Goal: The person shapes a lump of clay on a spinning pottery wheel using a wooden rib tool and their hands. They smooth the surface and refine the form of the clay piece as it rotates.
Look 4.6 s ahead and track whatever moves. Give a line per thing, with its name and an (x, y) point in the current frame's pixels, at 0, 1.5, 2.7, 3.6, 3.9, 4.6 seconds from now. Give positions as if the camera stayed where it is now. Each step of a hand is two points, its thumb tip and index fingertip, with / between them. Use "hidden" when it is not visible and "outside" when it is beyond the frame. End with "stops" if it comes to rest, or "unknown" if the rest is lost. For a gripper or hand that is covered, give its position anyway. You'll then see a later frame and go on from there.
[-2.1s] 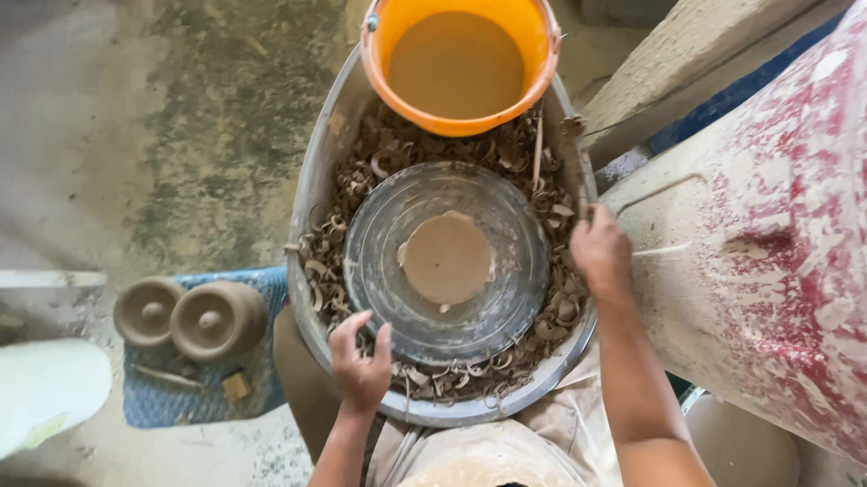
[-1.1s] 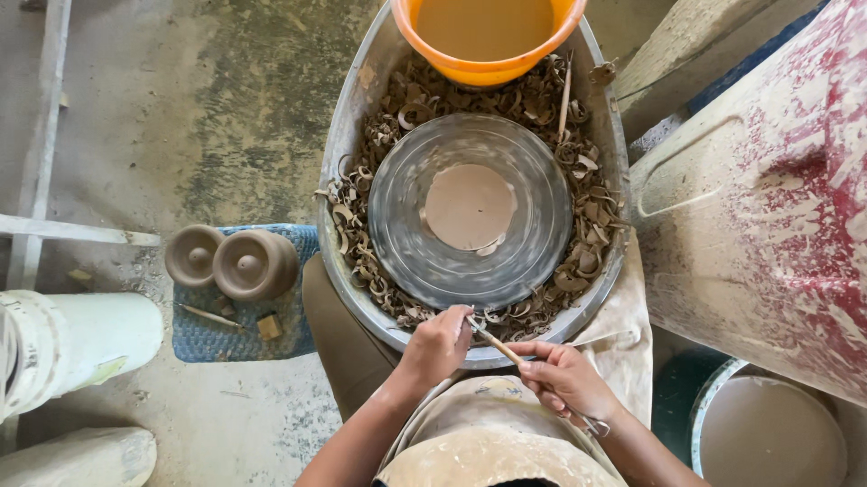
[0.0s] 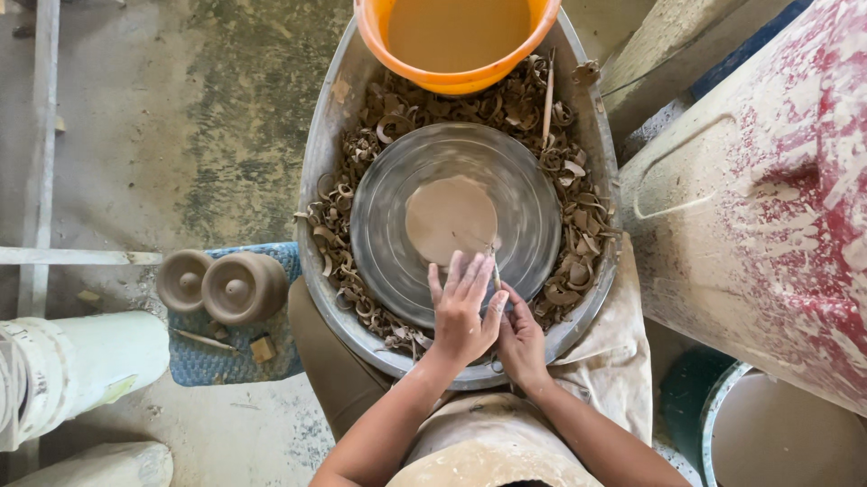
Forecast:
left hand: (508, 294)/(490, 259) (488, 295)/(482, 271) (490, 297)/(478, 262) stops
right hand: (502, 307)/(504, 277) (498, 319)/(497, 290) (496, 320)/(494, 289) (493, 321)/(501, 289) (494, 321)/(502, 288) (495, 317)/(488, 294)

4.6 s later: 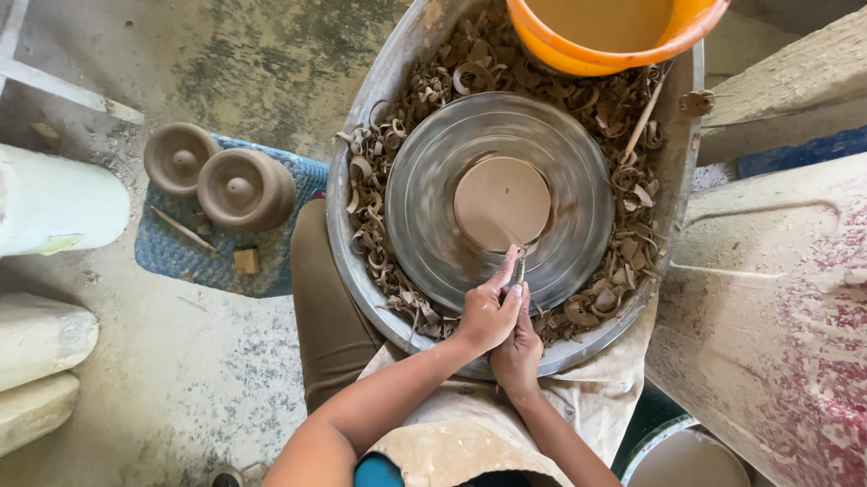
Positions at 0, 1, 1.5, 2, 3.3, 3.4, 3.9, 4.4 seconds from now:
wooden-handled loop trimming tool: (520, 275) (518, 273) (518, 273) (532, 273) (533, 266) stops
left hand: (516, 291)/(517, 250) (513, 290)/(514, 252) (512, 292)/(514, 254) (523, 288)/(523, 255) (529, 281)/(533, 278) stops
right hand: (514, 314)/(514, 288) (512, 310)/(509, 287) (511, 311)/(512, 286) (525, 306)/(533, 280) (529, 303)/(537, 275) stops

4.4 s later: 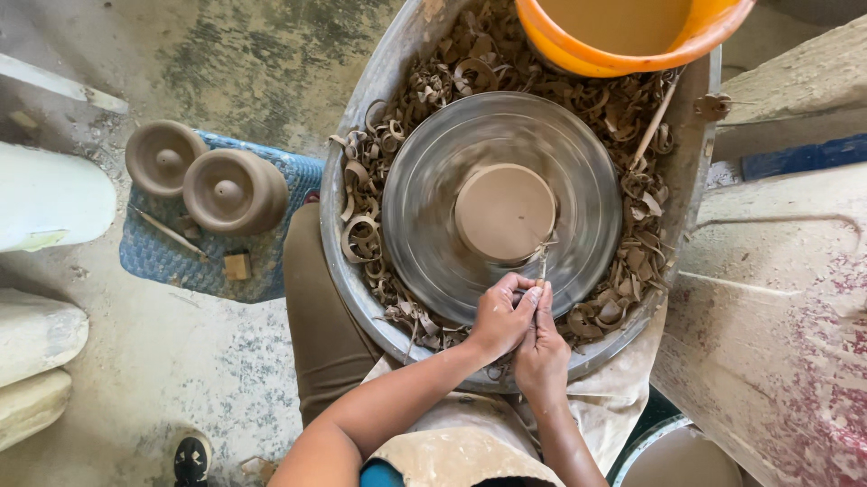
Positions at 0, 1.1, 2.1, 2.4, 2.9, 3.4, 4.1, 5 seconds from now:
wooden-handled loop trimming tool: (540, 276) (539, 276) (573, 283) (542, 280) (538, 279) (539, 282) (544, 286) (547, 289)
left hand: (538, 291)/(537, 291) (536, 290)/(535, 291) (530, 293)/(538, 280) (536, 265)/(521, 232) (534, 266)/(512, 231) (536, 269)/(517, 232) (546, 271)/(523, 234) (546, 271)/(523, 235)
right hand: (532, 320)/(548, 284) (527, 319)/(546, 282) (548, 259)/(560, 257) (510, 246)/(518, 240) (511, 248)/(516, 243) (512, 247)/(519, 244) (520, 248)/(523, 247) (522, 249)/(528, 247)

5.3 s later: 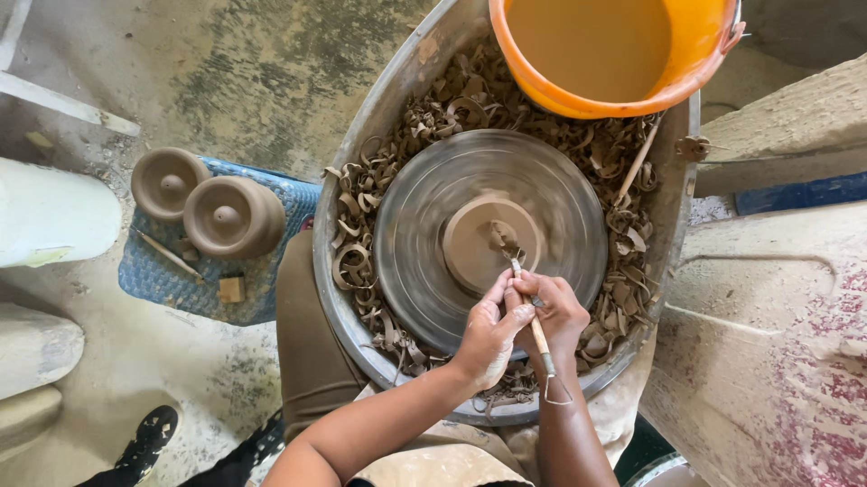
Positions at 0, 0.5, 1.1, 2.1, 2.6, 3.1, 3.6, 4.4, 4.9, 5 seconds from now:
wooden-handled loop trimming tool: (535, 325) (538, 327) (540, 328) (542, 328) (543, 328) (543, 328) (547, 328) (548, 336) stops
left hand: (536, 307)/(513, 270) (536, 308)/(514, 271) (539, 311)/(518, 274) (542, 312)/(523, 272) (541, 312)/(523, 273) (544, 312)/(526, 272) (548, 313)/(528, 274) (548, 318)/(528, 279) stops
right hand: (509, 285)/(515, 284) (513, 287)/(517, 286) (517, 286)/(520, 285) (519, 288)/(523, 289) (520, 289)/(525, 289) (523, 289)/(526, 290) (525, 290)/(531, 289) (527, 296)/(532, 294) stops

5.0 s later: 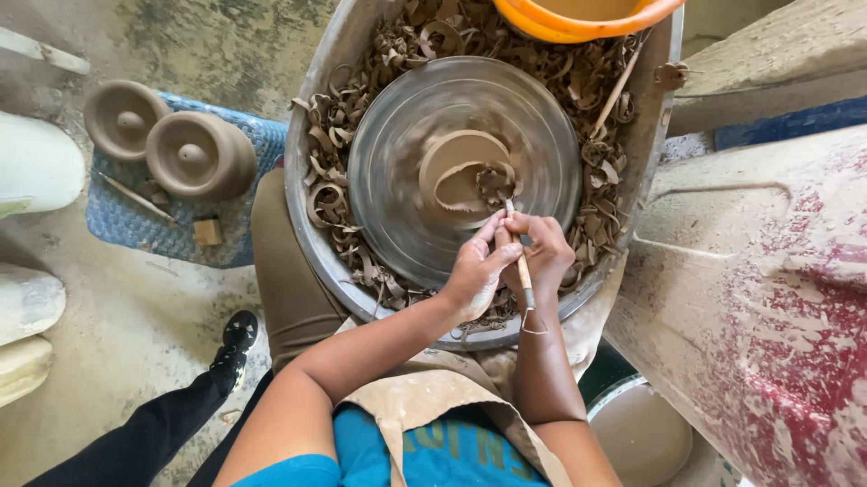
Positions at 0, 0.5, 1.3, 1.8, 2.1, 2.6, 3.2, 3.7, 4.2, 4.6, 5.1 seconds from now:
wooden-handled loop trimming tool: (522, 265) (520, 262) (802, 179) (591, 292) (548, 308) (524, 279) (644, 34) (534, 239) (513, 241) stops
left hand: (523, 247)/(508, 211) (522, 246)/(507, 211) (522, 285)/(525, 245) (504, 264)/(507, 256) (492, 267)/(495, 249) (478, 222)/(467, 190) (480, 221)/(474, 185) (499, 233)/(444, 152) (508, 217)/(442, 152) (512, 223)/(440, 158) (512, 221)/(437, 162)
right hand: (503, 226)/(508, 223) (503, 226)/(506, 224) (759, 141)/(771, 133) (537, 275)/(538, 264) (530, 308)/(532, 292) (528, 297)/(523, 264) (645, 50)/(643, 23) (533, 259)/(539, 233) (506, 269)/(519, 243) stops

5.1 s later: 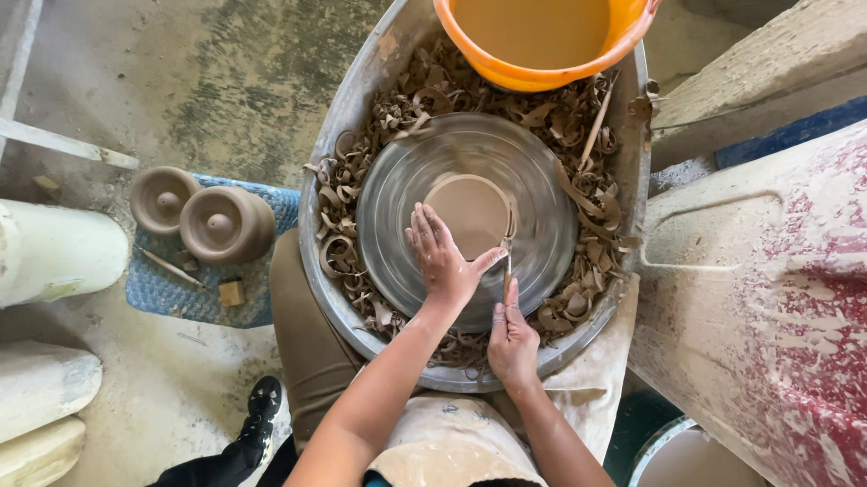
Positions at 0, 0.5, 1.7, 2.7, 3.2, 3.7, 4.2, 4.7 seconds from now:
wooden-handled loop trimming tool: (508, 281) (507, 283) (505, 281) (508, 298) (496, 380) (494, 391) stops
thin cross-shaped measuring stick: (656, 103) (656, 103) (656, 103) (656, 103) (656, 103) (681, 101) (470, 219) (461, 220)
left hand: (505, 256)/(428, 208) (504, 255)/(429, 211) (504, 256)/(429, 212) (498, 280)/(457, 225) (481, 316)/(458, 341) (484, 323)/(462, 347) stops
right hand: (501, 306)/(513, 281) (500, 309)/(511, 282) (496, 309)/(508, 283) (504, 325)/(518, 288) (650, 144)/(681, 121) (665, 100)/(661, 97) (464, 226)/(478, 198) (460, 226)/(472, 202)

